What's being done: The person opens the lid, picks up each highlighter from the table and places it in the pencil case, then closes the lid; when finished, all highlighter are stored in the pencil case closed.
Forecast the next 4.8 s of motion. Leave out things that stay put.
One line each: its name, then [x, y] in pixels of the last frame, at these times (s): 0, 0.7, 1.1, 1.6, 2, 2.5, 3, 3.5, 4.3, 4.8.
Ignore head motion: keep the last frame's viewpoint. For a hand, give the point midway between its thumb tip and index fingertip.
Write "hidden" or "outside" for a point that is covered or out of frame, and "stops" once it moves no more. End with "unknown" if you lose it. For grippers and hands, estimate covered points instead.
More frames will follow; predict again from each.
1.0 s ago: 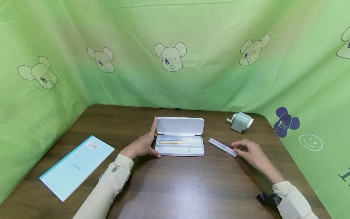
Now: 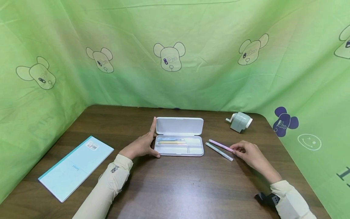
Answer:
pink highlighter: [222, 146] [220, 144] [216, 142] [208, 141] [199, 140] [195, 139] [187, 139] [180, 139] [173, 139] [172, 139]
right hand: [236, 152] [234, 149] [230, 147] [220, 145] [211, 143] [207, 142] [200, 141] [194, 140] [187, 141] [185, 141]

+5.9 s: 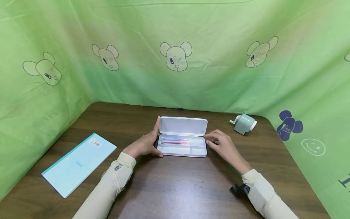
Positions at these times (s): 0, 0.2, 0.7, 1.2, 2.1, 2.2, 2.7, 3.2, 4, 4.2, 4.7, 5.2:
pale green highlighter: [226, 148] [226, 148] [226, 148] [226, 148] [226, 148] [226, 148] [221, 144] [216, 143] [203, 139] [197, 139] [190, 137] [184, 137]
right hand: [209, 140] [217, 141] [238, 147] [239, 154] [239, 156] [239, 155] [236, 151] [232, 148] [216, 143] [211, 142] [204, 140] [198, 140]

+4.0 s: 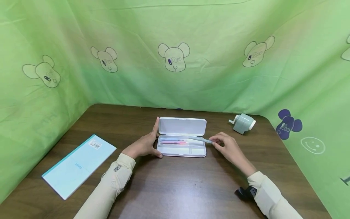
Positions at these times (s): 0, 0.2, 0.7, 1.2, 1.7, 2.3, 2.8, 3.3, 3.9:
pale green highlighter: [202, 139] [197, 139] [189, 137] [183, 137] [175, 138] [175, 139] [175, 139] [175, 139] hidden
right hand: [215, 143] [210, 142] [203, 140] [197, 140] [191, 139] [191, 138] [210, 133] [211, 128] [205, 142]

